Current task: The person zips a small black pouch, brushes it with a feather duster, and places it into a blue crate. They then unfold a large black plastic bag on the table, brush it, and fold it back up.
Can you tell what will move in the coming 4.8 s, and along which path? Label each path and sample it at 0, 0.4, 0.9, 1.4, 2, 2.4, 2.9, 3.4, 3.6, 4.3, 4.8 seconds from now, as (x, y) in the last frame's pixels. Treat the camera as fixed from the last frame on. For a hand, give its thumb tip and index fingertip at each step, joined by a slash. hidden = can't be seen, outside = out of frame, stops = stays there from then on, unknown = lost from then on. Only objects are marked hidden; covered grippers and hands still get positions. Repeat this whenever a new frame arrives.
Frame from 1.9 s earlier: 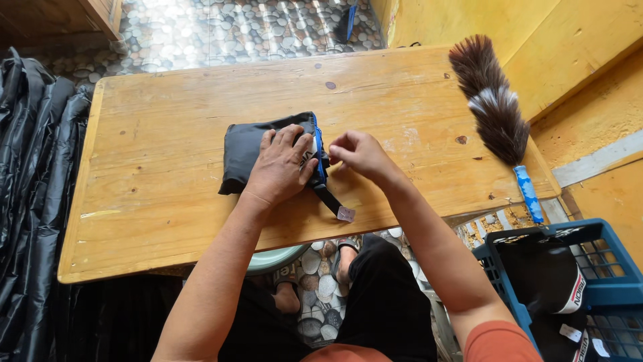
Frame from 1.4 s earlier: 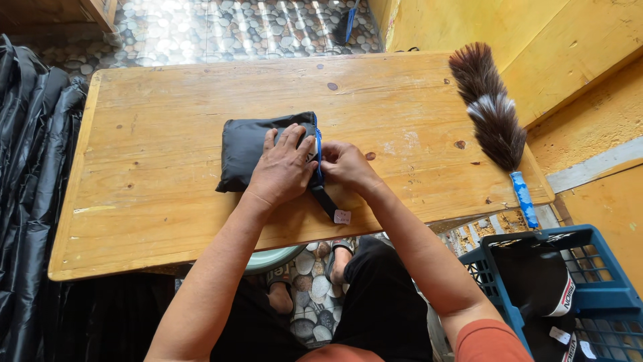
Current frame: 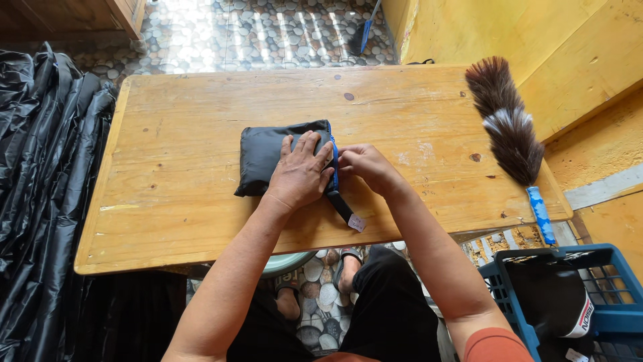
left hand: (333, 172)/(330, 146) (333, 175)/(329, 144) (327, 175)/(327, 145) (322, 187)/(319, 157) (322, 184)/(316, 157) (323, 185)/(316, 157) (324, 184)/(317, 156) (324, 183)/(315, 158) (324, 183)/(315, 158) (326, 184)/(322, 146) (328, 185)/(321, 145)
right hand: (335, 158)/(326, 156) (328, 154)/(324, 154) (324, 157)/(324, 155) (331, 152)/(327, 140) (325, 146)/(325, 143) (323, 148)/(323, 145) (322, 143)/(326, 143) (327, 141)/(331, 144) (328, 141)/(329, 141) (325, 144)/(329, 143) (330, 151)/(332, 152)

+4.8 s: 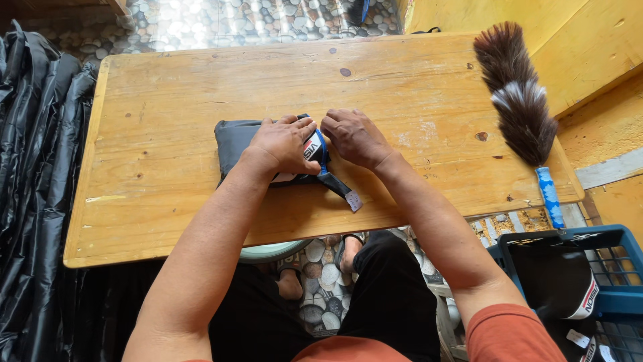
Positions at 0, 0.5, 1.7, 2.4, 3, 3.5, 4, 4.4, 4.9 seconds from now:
small black pouch with blue zipper: (271, 152) (272, 152) (293, 155) (291, 155) (286, 156) (282, 150) (284, 154) stops
left hand: (324, 168)/(316, 125) (319, 173)/(313, 113) (348, 92)/(331, 105) (345, 88)/(331, 104) (335, 79)/(328, 102) (329, 76)/(325, 99) (322, 72)/(321, 96) (313, 75)/(315, 97) (307, 69)/(310, 92)
right hand: (325, 131)/(328, 132) (328, 118)/(328, 120) (348, 124)/(344, 125) (346, 143)/(344, 134) (315, 160)/(311, 146) (319, 158)/(317, 150) (324, 150)/(321, 149) (331, 151)/(338, 146) (328, 151)/(328, 149)

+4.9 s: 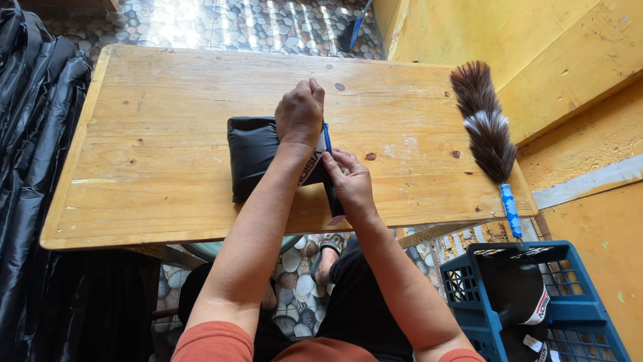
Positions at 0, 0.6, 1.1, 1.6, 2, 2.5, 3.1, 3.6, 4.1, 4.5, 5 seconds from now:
small black pouch with blue zipper: (278, 154) (284, 154) (288, 158) (291, 161) (294, 162) stops
left hand: (312, 78)/(311, 99) (325, 72)/(315, 96) (324, 143)/(311, 112) (333, 151)/(320, 134) (333, 146)/(327, 136) (333, 149)/(330, 137) (336, 146)/(333, 134) (343, 129)/(334, 131) (342, 128)/(335, 133) (341, 136)/(332, 138) (343, 180)/(336, 143)
right hand: (325, 154)/(324, 152) (328, 149)/(332, 146) (327, 158)/(332, 153) (329, 161)/(335, 158) (329, 160)/(342, 149) (343, 138)/(337, 128) (350, 136)/(344, 136) (349, 135)/(350, 135) (349, 138)/(347, 137) (338, 154)/(332, 145) (338, 160)/(341, 164)

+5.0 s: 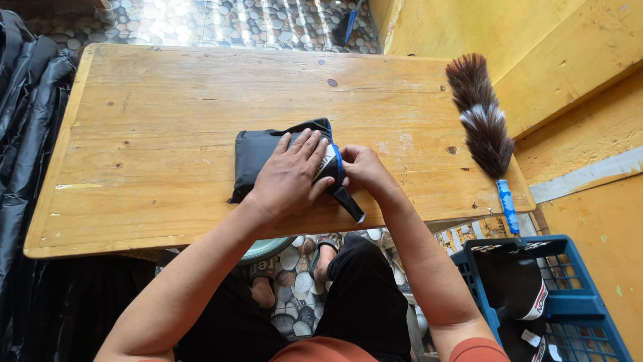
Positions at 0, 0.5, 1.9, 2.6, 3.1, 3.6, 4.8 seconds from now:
left hand: (333, 181)/(326, 142) (332, 190)/(328, 151) (331, 193)/(329, 157) (331, 192)/(328, 153) (328, 195)/(330, 155) (325, 196)/(330, 159) (325, 196)/(328, 152)
right hand: (329, 159)/(333, 163) (330, 160)/(327, 158) (332, 156)/(338, 154) (336, 155)/(342, 154) (332, 156)/(333, 153) (333, 154)/(338, 152) (325, 158)/(329, 147)

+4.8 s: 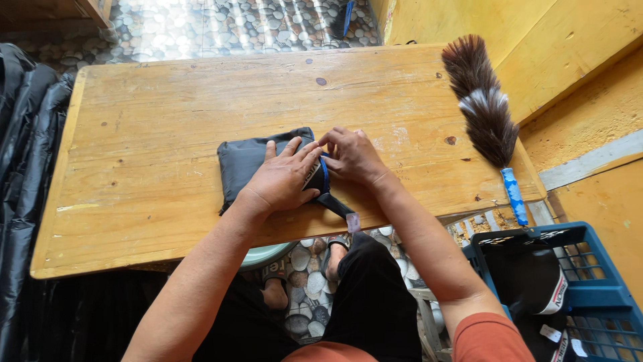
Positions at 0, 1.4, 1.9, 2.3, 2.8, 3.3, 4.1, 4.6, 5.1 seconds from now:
small black pouch with blue zipper: (271, 169) (270, 171) (268, 172) (261, 171) (258, 172) (256, 169) (263, 167) stops
left hand: (317, 197)/(318, 152) (315, 196)/(315, 154) (318, 173)/(317, 147) (305, 172)/(307, 136) (304, 173)/(298, 134) (298, 169)/(297, 132) (298, 155)/(268, 110) (306, 160)/(288, 128) (294, 158)/(277, 130)
right hand: (316, 158)/(320, 146) (327, 167)/(332, 166) (329, 174)/(329, 175) (314, 185)/(312, 171) (311, 179)/(316, 163) (305, 170)/(312, 164) (310, 164)/(318, 160) (312, 164)/(328, 156) (309, 168)/(324, 163)

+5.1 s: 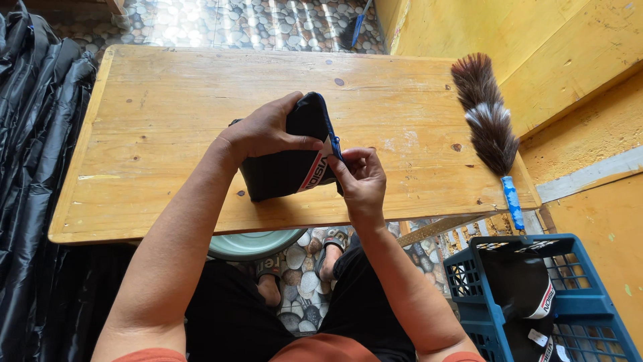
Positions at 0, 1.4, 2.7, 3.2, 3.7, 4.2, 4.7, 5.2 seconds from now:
small black pouch with blue zipper: (290, 150) (287, 153) (282, 152) (280, 152) (280, 152) (281, 152) (280, 154) (276, 155)
left hand: (322, 146)/(306, 120) (324, 151)/(310, 124) (320, 149)/(303, 124) (316, 146)/(298, 121) (316, 146)/(299, 121) (316, 151)/(314, 86) (328, 154)/(319, 124) (325, 150)/(319, 130)
right hand: (331, 159)/(346, 156) (330, 166)/(330, 158) (329, 173)/(329, 170) (328, 169)/(328, 161) (328, 162)/(333, 155) (328, 159)/(347, 132) (329, 159)/(336, 154) (321, 167)/(328, 149)

